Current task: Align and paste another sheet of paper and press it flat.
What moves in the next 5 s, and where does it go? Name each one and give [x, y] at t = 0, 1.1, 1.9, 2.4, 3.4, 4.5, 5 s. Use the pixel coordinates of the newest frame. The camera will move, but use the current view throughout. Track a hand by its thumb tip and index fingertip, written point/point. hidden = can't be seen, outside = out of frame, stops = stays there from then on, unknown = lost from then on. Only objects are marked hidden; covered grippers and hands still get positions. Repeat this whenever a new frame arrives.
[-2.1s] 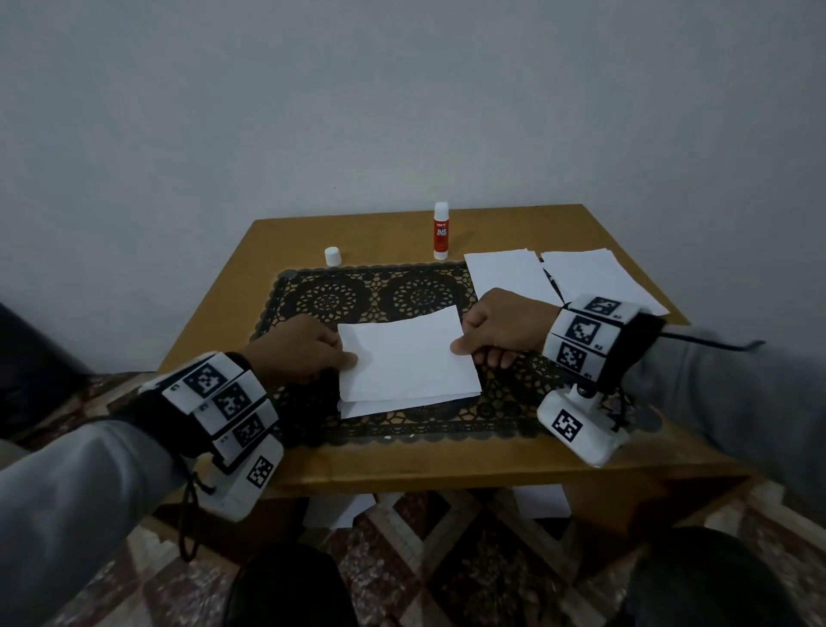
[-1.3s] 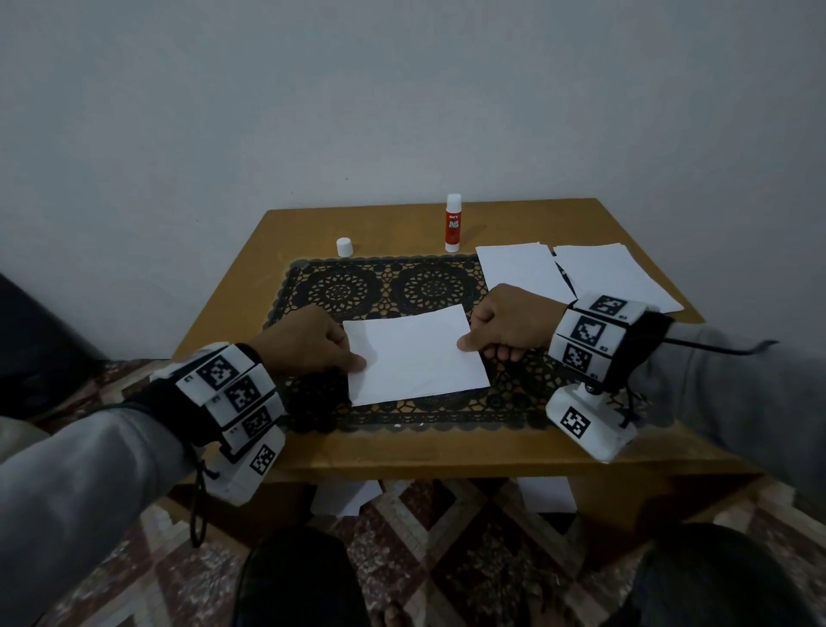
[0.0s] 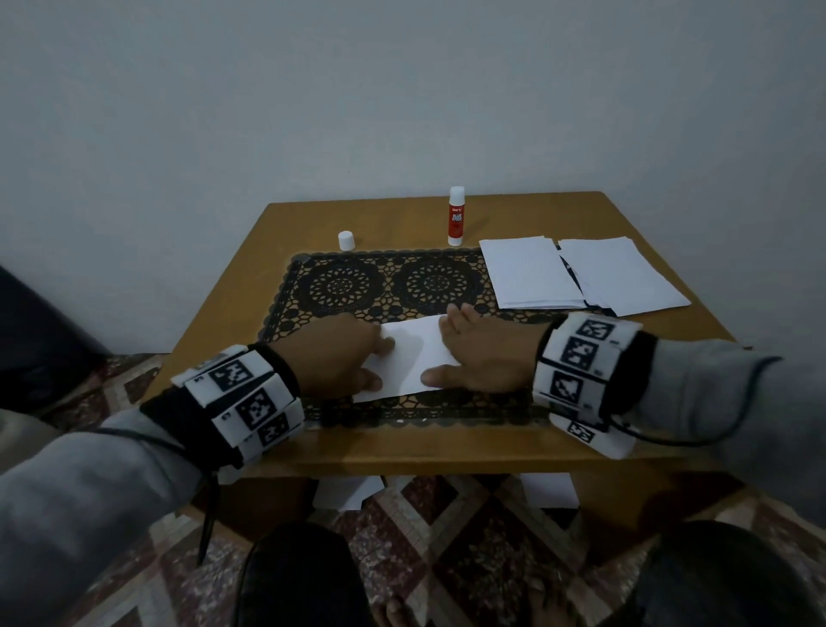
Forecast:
left hand: [383, 378]/[392, 337] [427, 419]/[425, 367] [453, 449]/[432, 375] [408, 368]/[396, 318] [358, 383]/[373, 328] [385, 373]/[379, 321] [388, 370]/[378, 323]
right hand: [422, 381]/[443, 315] [450, 386]/[450, 320] [451, 386]/[448, 322] [454, 380]/[448, 322] [389, 447]/[390, 380] [439, 372]/[450, 322] [437, 371]/[452, 338]

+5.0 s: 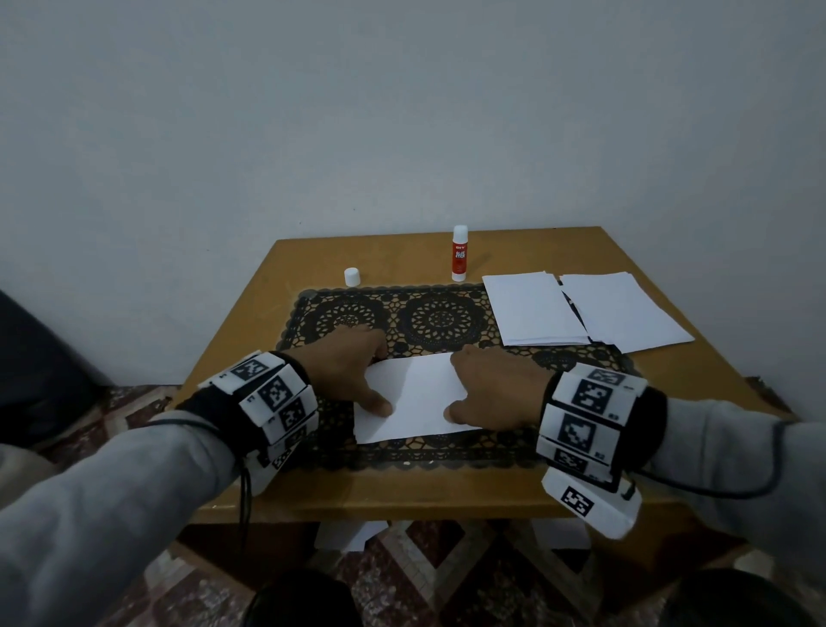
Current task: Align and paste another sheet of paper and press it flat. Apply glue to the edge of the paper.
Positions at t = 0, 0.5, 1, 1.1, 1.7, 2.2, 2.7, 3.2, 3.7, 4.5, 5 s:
white paper sheet: [416, 396] [398, 348] [341, 324] [339, 320] [347, 318] [341, 316] stops
white paper sheet: [533, 309] [533, 309] [533, 309] [533, 309] [533, 309] [533, 309] [531, 300] [540, 301] [534, 306] [428, 393] [434, 403]
left hand: [394, 409]/[384, 361] [362, 319]/[358, 316] [299, 335]/[279, 303] [299, 327]/[282, 297] [323, 349]/[317, 318] [450, 314]/[453, 299] [558, 342]/[554, 317] [553, 318]/[541, 324] [500, 303]/[509, 307] [370, 377]/[395, 377] [386, 394]/[408, 375]
right hand: [444, 410]/[458, 375] [452, 351]/[459, 347] [395, 330]/[401, 334] [390, 327]/[397, 331] [414, 332]/[410, 322] [585, 292]/[592, 309] [593, 291]/[598, 306] [601, 292]/[608, 307] [608, 295]/[611, 310] [475, 274]/[495, 250] [446, 265]/[456, 265]

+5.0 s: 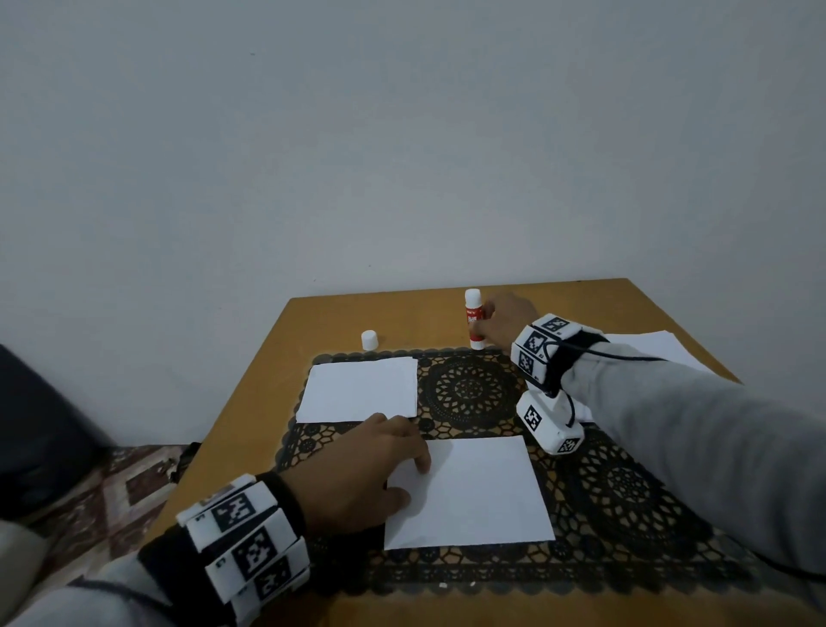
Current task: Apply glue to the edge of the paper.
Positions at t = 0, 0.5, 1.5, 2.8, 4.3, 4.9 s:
red and white glue stick: [475, 318] [487, 374] [434, 405] [477, 416] [524, 452] [559, 452]
left hand: [413, 488]/[437, 463] [428, 528]/[448, 475] [416, 568]/[444, 487] [437, 528]/[448, 484] [437, 503]/[498, 446] [477, 515]/[483, 426]
right hand: [470, 328]/[480, 328] [484, 368]/[497, 365] [411, 380]/[438, 373] [460, 403]/[465, 401] [505, 439]/[512, 440] [540, 416]/[546, 424]

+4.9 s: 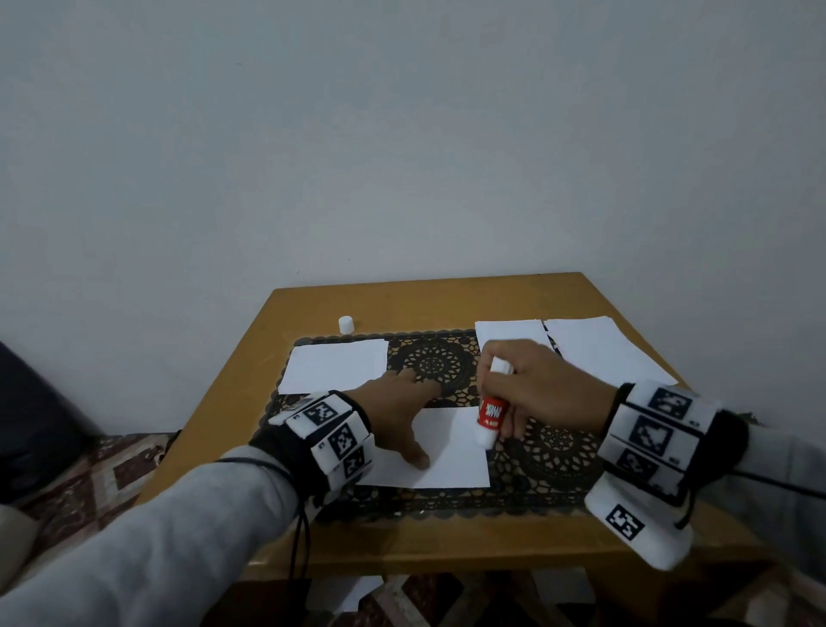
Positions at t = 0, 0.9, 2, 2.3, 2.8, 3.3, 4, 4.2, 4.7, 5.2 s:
white paper sheet: [429, 447] [422, 446] [441, 451] [439, 452] [437, 455] [435, 456] [437, 459] [448, 441] [435, 423] [435, 423]
red and white glue stick: [493, 405] [530, 399] [478, 371] [474, 377] [471, 413] [485, 456] [534, 384] [530, 384] [491, 367] [478, 386]
left hand: [430, 463]/[440, 393] [428, 455]/[420, 412] [424, 447]/[428, 404] [428, 457]/[432, 405] [429, 454]/[439, 401] [450, 432]/[457, 372] [435, 427]/[432, 397] [417, 399]/[455, 354] [410, 427]/[407, 402] [413, 426]/[413, 399]
right hand: [478, 376]/[483, 383] [508, 367]/[512, 376] [461, 358]/[467, 358] [457, 365]/[462, 365] [456, 399]/[461, 401] [461, 436]/[467, 439] [518, 358]/[522, 369] [513, 356]/[519, 366] [474, 355]/[479, 357] [467, 370]/[471, 374]

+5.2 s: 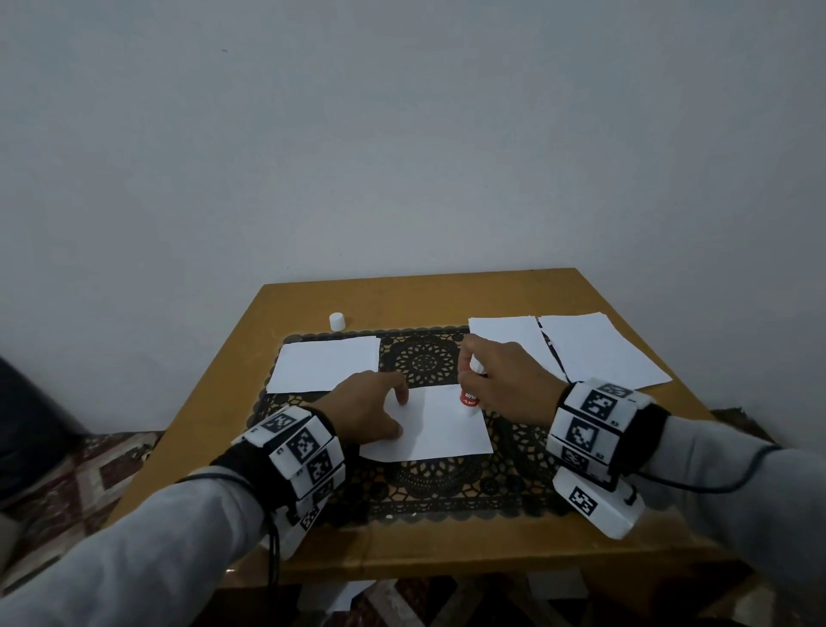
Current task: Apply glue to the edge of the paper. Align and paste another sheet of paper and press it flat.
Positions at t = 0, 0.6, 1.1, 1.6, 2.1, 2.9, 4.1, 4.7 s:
white paper sheet: [427, 423] [427, 424] [427, 423] [431, 418] [432, 420] [430, 423] [432, 424] [424, 455]
white paper sheet: [599, 349] [599, 349] [599, 349] [599, 349] [590, 349] [576, 350] [593, 329] [420, 395]
red and white glue stick: [471, 387] [503, 415] [484, 286] [438, 294] stops
left hand: [404, 426]/[405, 398] [400, 423]/[430, 409] [418, 434]/[432, 413] [419, 429]/[436, 409] [415, 430]/[430, 414] [413, 434]/[427, 416] [420, 426]/[431, 406] [365, 363]/[361, 365]
right hand: [461, 369]/[464, 372] [488, 430]/[489, 412] [474, 300]/[486, 288] [438, 308]/[446, 292] [437, 306]/[453, 276] [572, 369]/[577, 339] [591, 305]/[595, 301] [459, 367]/[463, 355]

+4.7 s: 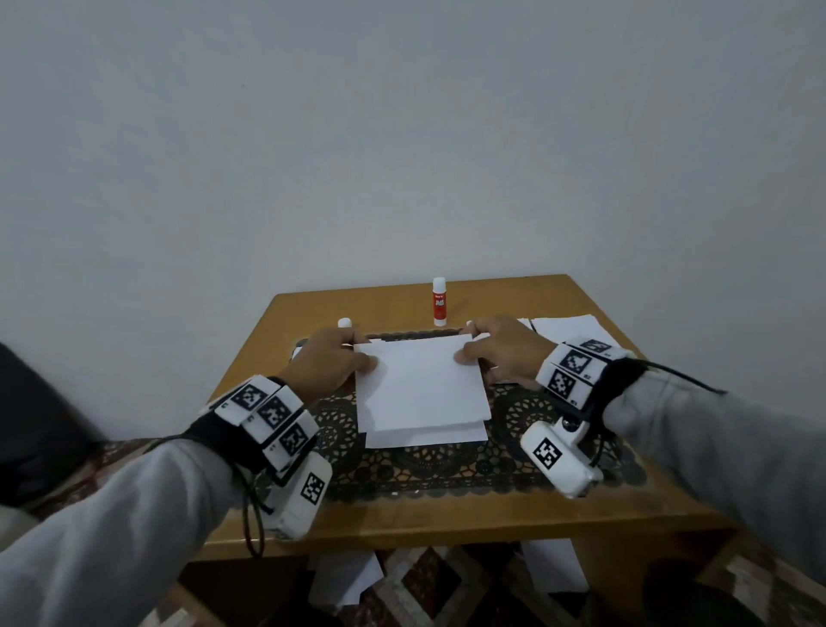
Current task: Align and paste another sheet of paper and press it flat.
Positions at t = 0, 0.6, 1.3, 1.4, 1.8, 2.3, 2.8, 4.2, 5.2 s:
white paper sheet: [421, 383] [424, 405] [423, 408] [423, 409] [424, 410] [422, 411] [425, 411] stops
left hand: [372, 359]/[368, 360] [376, 398]/[368, 401] [379, 403]/[367, 403] [378, 404]/[367, 403] [381, 405]/[367, 390] [401, 434]/[410, 393] [399, 434]/[409, 395] [429, 442]/[443, 405] [439, 484]/[431, 423]
right hand: [456, 362]/[459, 351] [470, 393]/[477, 393] [471, 397]/[483, 400] [470, 397]/[481, 398] [471, 402]/[485, 399] [439, 466]/[448, 397] [449, 495]/[453, 419] [451, 492]/[448, 419] [452, 494]/[446, 418]

